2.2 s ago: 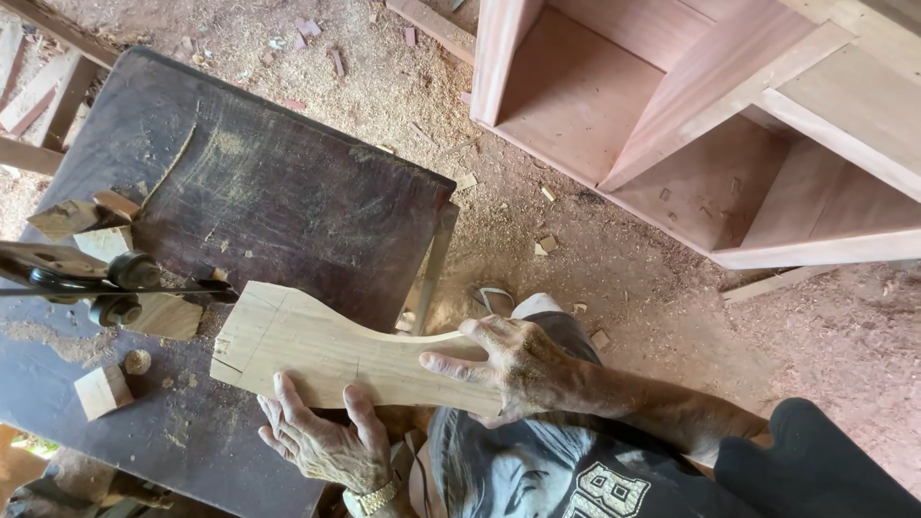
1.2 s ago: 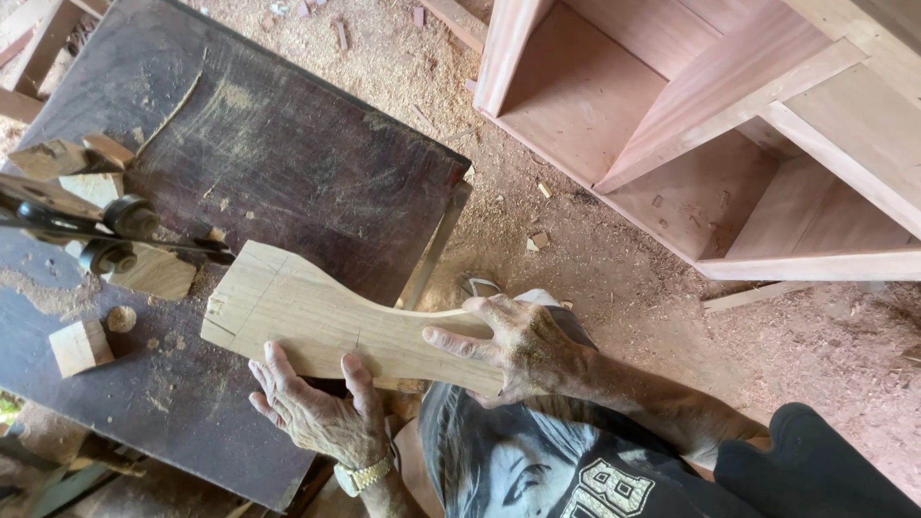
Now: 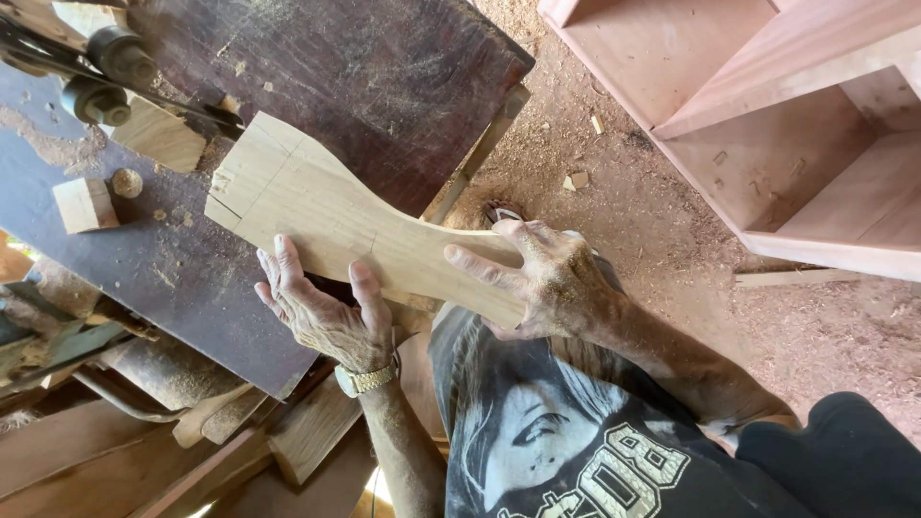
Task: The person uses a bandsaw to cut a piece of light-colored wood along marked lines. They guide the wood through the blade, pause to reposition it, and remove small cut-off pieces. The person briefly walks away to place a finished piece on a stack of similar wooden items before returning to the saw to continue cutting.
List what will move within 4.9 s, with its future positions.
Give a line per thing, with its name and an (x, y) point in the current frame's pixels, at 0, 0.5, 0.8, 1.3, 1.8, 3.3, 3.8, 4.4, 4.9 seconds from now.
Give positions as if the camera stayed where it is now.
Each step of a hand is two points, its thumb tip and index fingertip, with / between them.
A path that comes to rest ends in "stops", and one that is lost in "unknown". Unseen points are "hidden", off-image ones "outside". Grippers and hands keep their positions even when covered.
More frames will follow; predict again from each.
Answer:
curved light-colored wood piece: (355, 233) (357, 233) (357, 232) (359, 229) (370, 238) (361, 259) (359, 255) (350, 247) (344, 240)
left hand: (357, 260)/(280, 240) (356, 261)/(281, 241) (355, 261)/(282, 241) (358, 259)/(284, 240) (357, 261)/(277, 242) (321, 281)/(259, 260) (316, 281)/(258, 258) (327, 277)/(251, 257) (339, 272)/(252, 250)
right hand: (490, 319)/(451, 252) (492, 320)/(452, 251) (490, 318)/(451, 252) (489, 318)/(453, 251) (491, 323)/(457, 253) (456, 334)/(435, 267) (450, 348)/(433, 270) (453, 327)/(428, 261) (465, 336)/(427, 262)

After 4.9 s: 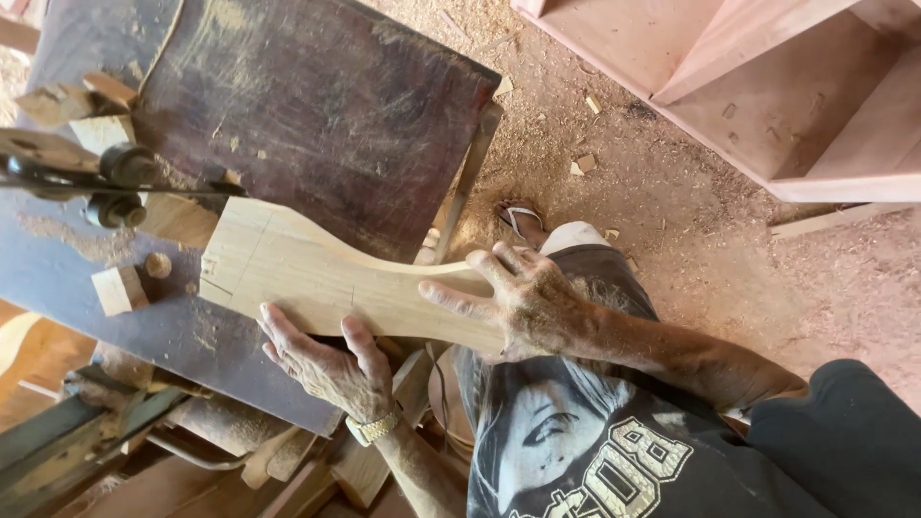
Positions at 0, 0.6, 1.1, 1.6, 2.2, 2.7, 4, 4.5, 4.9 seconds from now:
curved light-colored wood piece: (345, 286) (339, 280) (337, 287) (323, 285) (320, 284) stops
left hand: (347, 316)/(266, 310) (348, 310)/(255, 309) (343, 310)/(257, 309) (331, 317)/(252, 309) (329, 314)/(250, 305) (331, 312)/(250, 303) (364, 319)/(243, 307) (370, 323)/(246, 310) (375, 326)/(245, 309)
right hand: (478, 354)/(424, 294) (476, 340)/(424, 284) (460, 342)/(402, 285) (449, 345)/(399, 278) (444, 343)/(392, 277) (443, 341)/(390, 275) (444, 349)/(392, 279) (434, 356)/(382, 281) (436, 348)/(378, 285)

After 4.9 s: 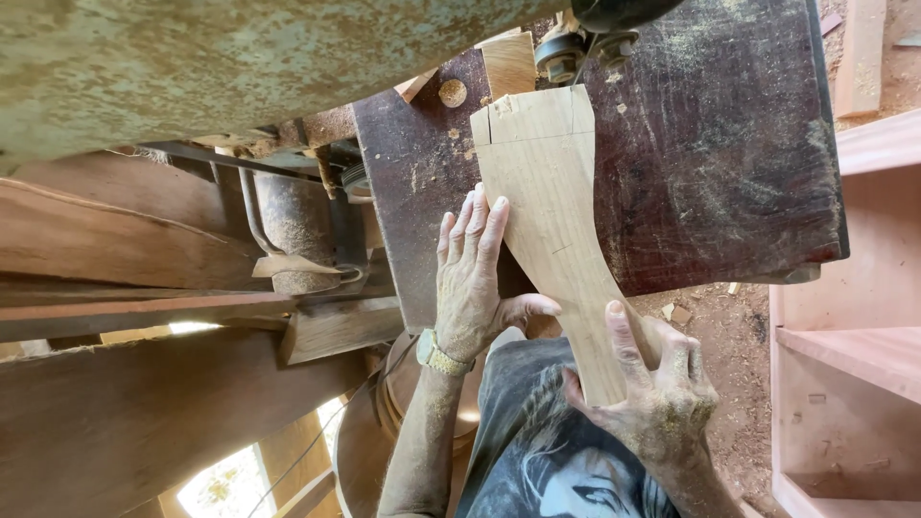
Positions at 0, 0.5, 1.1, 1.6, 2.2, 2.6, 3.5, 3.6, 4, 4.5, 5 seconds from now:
curved light-colored wood piece: (558, 242) (559, 241) (564, 240) (566, 235) (565, 233) (567, 229) (564, 227) stops
left hand: (560, 316)/(496, 203) (564, 311)/(498, 200) (569, 307)/(501, 198) (572, 305)/(504, 195) (570, 302)/(502, 193) (572, 298)/(503, 190) (568, 297)/(499, 186) (568, 294)/(499, 185) stops
right hand: (571, 373)/(617, 301) (575, 366)/(625, 297) (586, 366)/(629, 295) (586, 367)/(632, 293) (587, 364)/(630, 290) (586, 361)/(633, 286) (581, 359)/(627, 284) (580, 358)/(627, 284) (579, 356)/(625, 281) stops

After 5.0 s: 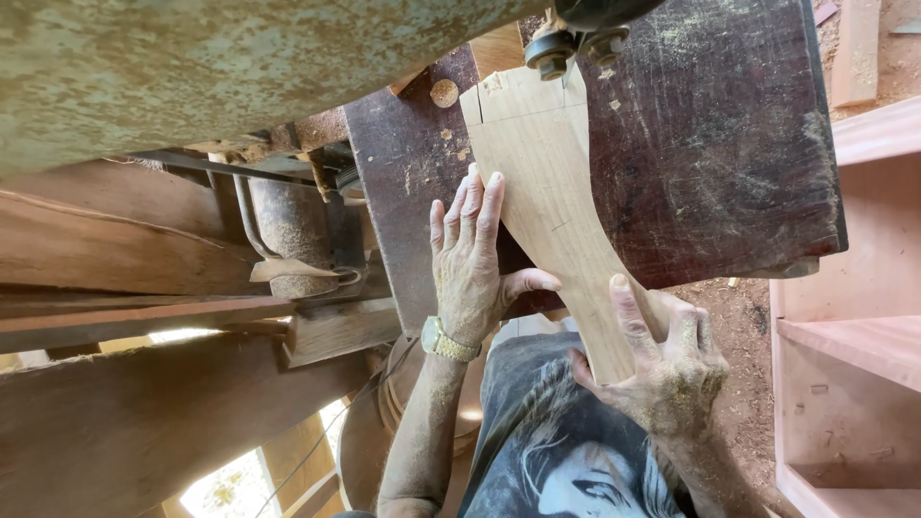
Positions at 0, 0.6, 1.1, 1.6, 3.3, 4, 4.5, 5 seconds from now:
curved light-colored wood piece: (557, 220) (561, 219) (564, 215) (568, 213) (569, 206) (704, 219) (700, 156) (680, 136)
left hand: (563, 287)/(490, 179) (570, 283)/(496, 177) (573, 277)/(497, 174) (574, 275)/(497, 174) (573, 263)/(495, 167) (572, 280)/(556, 229) (574, 238)/(551, 193) (573, 221)/(548, 177)
right hand: (577, 352)/(622, 273) (586, 346)/(629, 268) (594, 347)/(634, 266) (598, 344)/(636, 263) (596, 337)/(635, 256) (832, 217)/(819, 123) (618, 227)/(661, 104) (623, 206)/(667, 96)

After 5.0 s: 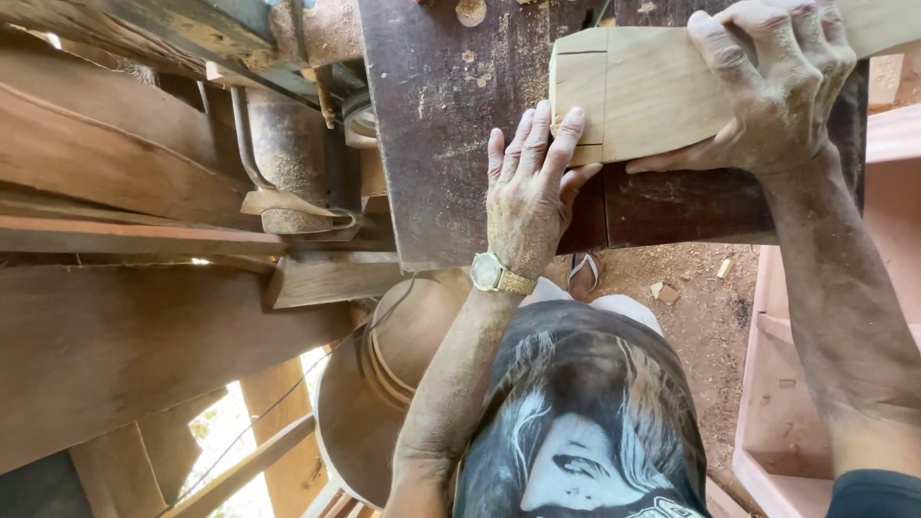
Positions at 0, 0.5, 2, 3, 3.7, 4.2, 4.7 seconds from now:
curved light-colored wood piece: (719, 79) (722, 72) (719, 61) (719, 50) (724, 28) (758, 106) (704, 238)
left hand: (591, 166)/(574, 113) (593, 161)/(576, 107) (592, 157)/(575, 100) (592, 146)/(577, 93) (600, 129)/(583, 76) (595, 198)/(578, 149) (676, 361)/(623, 268)
right hand: (645, 155)/(713, 33) (644, 156)/(698, 7) stops

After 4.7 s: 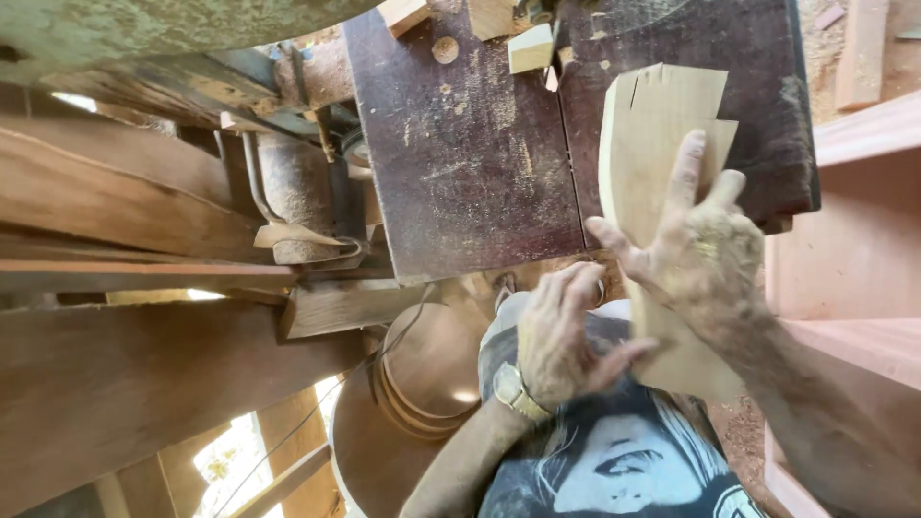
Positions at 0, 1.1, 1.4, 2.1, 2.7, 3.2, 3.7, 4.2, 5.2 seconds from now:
curved light-colored wood piece: (669, 230) (471, 169) (466, 157) (464, 145) (463, 145) (464, 144) (463, 144) (462, 139) (465, 136)
left hand: (650, 345)/(590, 260) (538, 197)/(462, 96) (531, 187)/(458, 89) (524, 175)/(456, 75) (524, 173)/(457, 70) (526, 172)/(457, 72) (523, 171)/(459, 69) (522, 171)/(458, 65) (514, 165)/(455, 60)
right hand: (603, 237)/(695, 136) (557, 205)/(585, 107) (555, 193)/(582, 96) (550, 184)/(581, 84) (551, 181)/(583, 85) (552, 180)/(581, 82) (553, 179)/(581, 81) (552, 174)/(583, 84) (554, 165)/(586, 78)

